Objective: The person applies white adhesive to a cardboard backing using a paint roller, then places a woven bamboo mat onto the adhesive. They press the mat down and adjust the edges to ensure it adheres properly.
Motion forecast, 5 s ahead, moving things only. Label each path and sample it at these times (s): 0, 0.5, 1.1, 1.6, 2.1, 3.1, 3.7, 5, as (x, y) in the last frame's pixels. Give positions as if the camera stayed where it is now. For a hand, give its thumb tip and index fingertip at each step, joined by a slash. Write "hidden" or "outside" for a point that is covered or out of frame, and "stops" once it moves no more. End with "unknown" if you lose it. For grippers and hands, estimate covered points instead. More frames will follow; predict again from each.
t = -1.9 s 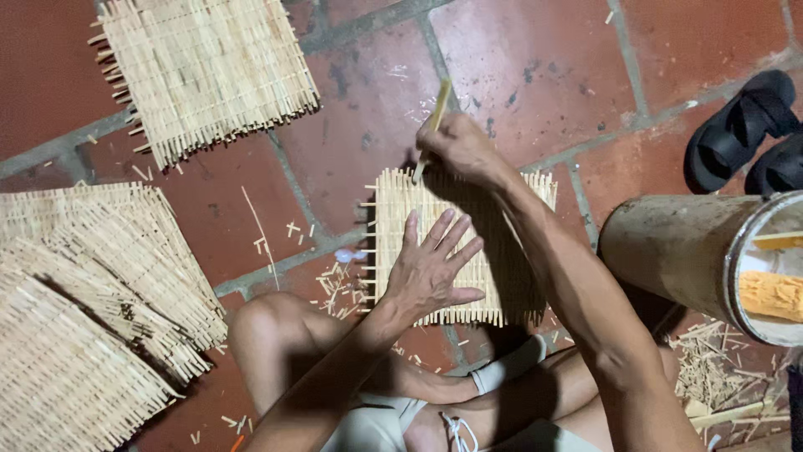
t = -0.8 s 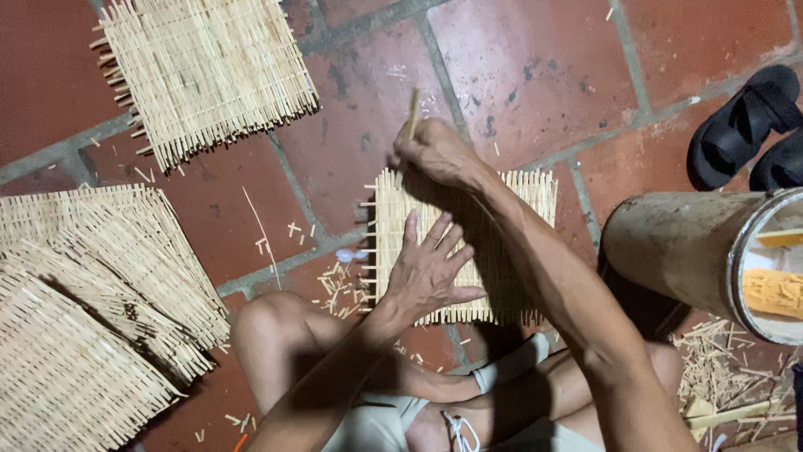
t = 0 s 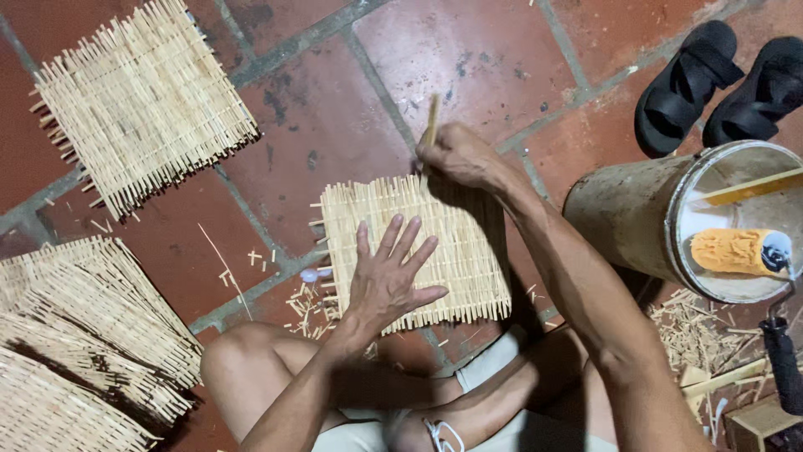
short flat bamboo stick: (429, 141) (512, 124) (512, 116) (501, 127) (498, 137) (486, 138) (488, 138) (474, 140)
left hand: (446, 296)/(434, 239) (441, 297)/(431, 244) (440, 299)/(430, 244) (500, 290)/(497, 239) stops
right hand: (420, 146)/(425, 165) (493, 126)/(496, 145) (494, 122)/(492, 141) (487, 132)/(491, 151) (485, 140)/(484, 159) (479, 138)/(479, 154) (479, 139)/(481, 158) (466, 132)/(467, 149)

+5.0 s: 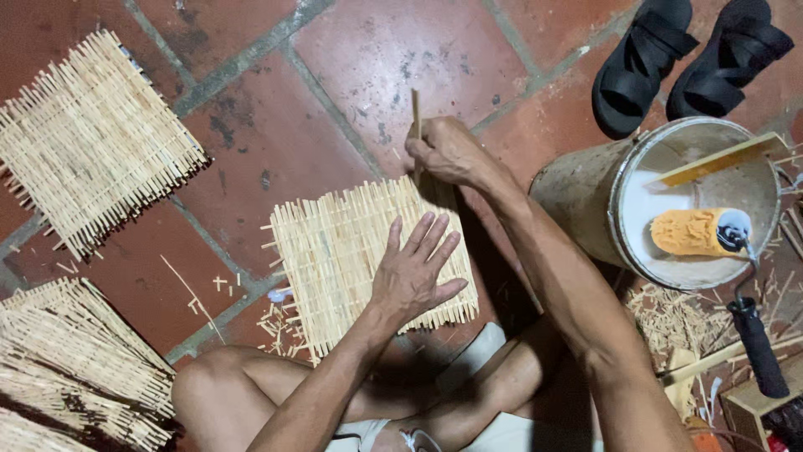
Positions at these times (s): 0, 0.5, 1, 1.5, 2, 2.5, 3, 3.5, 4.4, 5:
woven bamboo mat: (373, 262) (373, 259) (373, 261) (371, 260) (374, 252) (387, 228) (392, 221) (395, 219) (405, 227) (394, 223)
short flat bamboo stick: (418, 141) (491, 237) (486, 228) stops
left hand: (463, 283)/(454, 234) (454, 280)/(446, 240) (308, 366)/(294, 350) (318, 351)/(295, 329) (323, 348)/(302, 326) (305, 322)/(302, 299) (338, 332)/(321, 314) (344, 339)/(332, 334) (360, 364)/(346, 337) (338, 346)/(342, 330)
right hand: (412, 132)/(417, 149) (486, 245)/(503, 240) (485, 317)/(491, 288) (466, 323)/(472, 291) (468, 312)/(473, 285) (486, 275)/(490, 269) (495, 268)/(503, 269) (503, 268)/(512, 269) (505, 271)/(513, 273) (498, 273)/(505, 276)

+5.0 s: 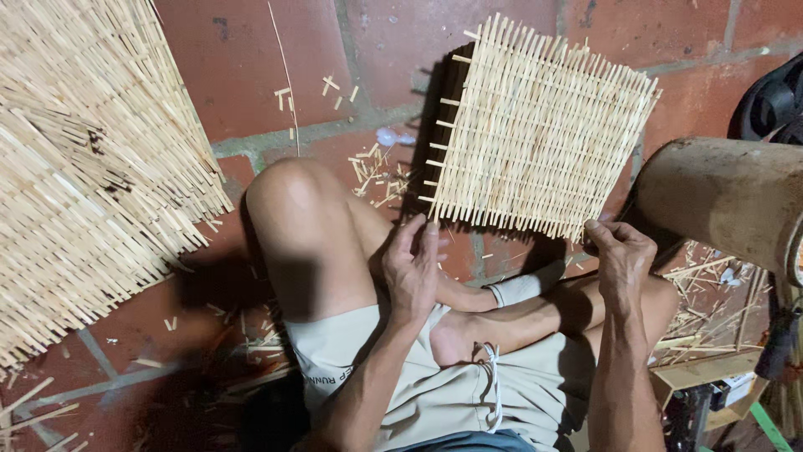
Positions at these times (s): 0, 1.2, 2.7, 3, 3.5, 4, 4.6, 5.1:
woven bamboo mat: (542, 129) (526, 144) (504, 142) (505, 141) (516, 142) (546, 146) (546, 145) (539, 142)
left hand: (434, 228)/(425, 214) (415, 216)/(411, 204) (492, 199)/(495, 181) (489, 200)/(493, 182) (491, 204)/(494, 183) (499, 205)/(505, 162) (491, 200)/(481, 152) (508, 199)/(500, 153)
right hand: (592, 222)/(590, 227) (580, 225)/(581, 229) (568, 192)/(568, 182) (562, 192)/(563, 187) (586, 187)/(577, 190) (633, 209)/(620, 197) (635, 190)/(609, 181) (614, 166)/(596, 166)

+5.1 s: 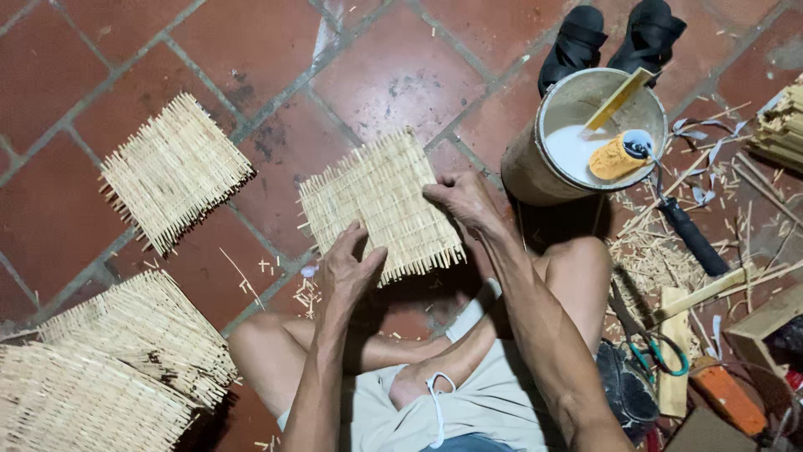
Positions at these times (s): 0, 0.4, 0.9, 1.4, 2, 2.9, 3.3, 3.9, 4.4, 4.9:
woven bamboo mat: (380, 208) (379, 210) (393, 216) (397, 210) (399, 206) (391, 216) (379, 237) (366, 244) (367, 244) (369, 239)
left hand: (381, 252)/(363, 229) (388, 248)/(376, 223) (405, 255)/(391, 226) (406, 249)/(391, 222) (348, 238)/(340, 229) (330, 236)/(321, 229) (321, 260)/(312, 255) (311, 266)/(299, 263) (312, 264)/(298, 264) (322, 264)/(310, 262)
right hand: (428, 191)/(427, 197) (443, 187)/(449, 183) (459, 195)/(468, 190) (462, 197)/(466, 190) (461, 194)/(467, 185) (459, 199)/(462, 192) (447, 217)/(452, 205) (435, 222)/(442, 213) (435, 223)/(442, 213) (437, 215)/(443, 209)

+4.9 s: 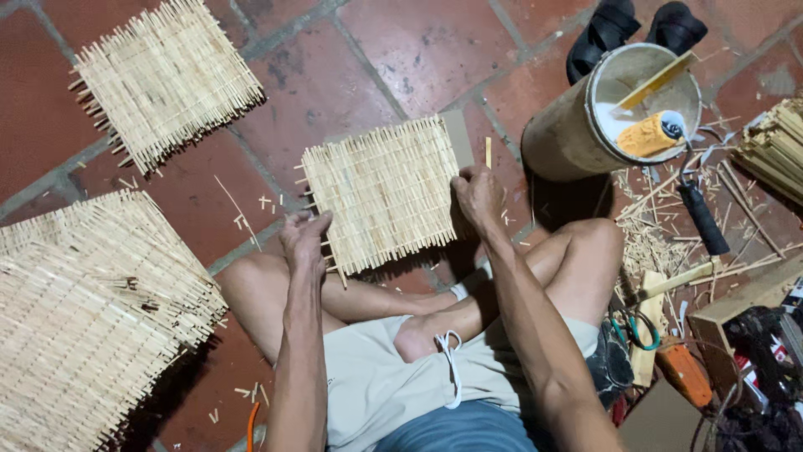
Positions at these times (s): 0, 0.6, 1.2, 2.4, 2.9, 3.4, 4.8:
woven bamboo mat: (381, 193) (300, 142) (162, 70) (174, 80) (171, 76) (177, 79) (180, 75)
left hand: (328, 214)/(313, 210) (234, 185)/(230, 181) (99, 108)/(93, 102) (110, 119)/(107, 77) (197, 60)/(130, 60) (181, 62)/(133, 61) (170, 70)/(131, 64)
right hand: (455, 179)/(459, 174) (368, 100)/(368, 97) (224, 26)/(220, 22) (238, 43)/(216, 17) (240, 55)/(223, 26) (174, 38)/outside (180, 67)/(164, 31)

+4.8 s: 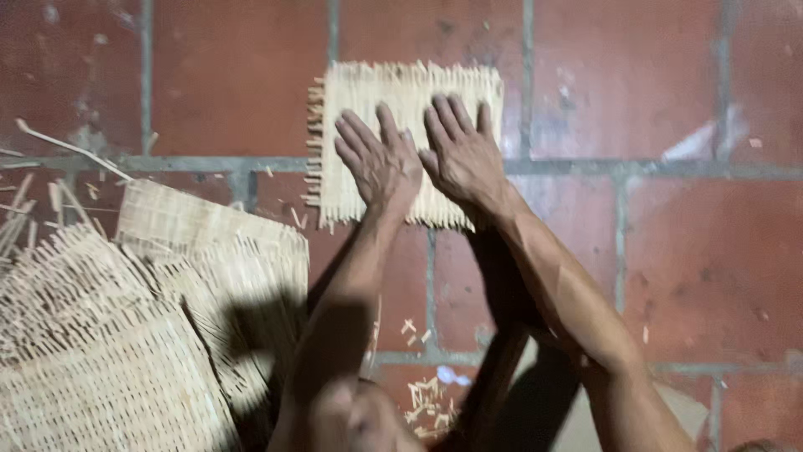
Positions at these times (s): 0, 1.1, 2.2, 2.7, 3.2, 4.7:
woven bamboo mat: (412, 144) (387, 214) stops
left hand: (405, 131)/(374, 102) (511, 391)/(496, 373) outside outside (366, 425)/(356, 437) outside
right hand: (419, 141)/(430, 94) outside outside/(386, 414) outside outside outside

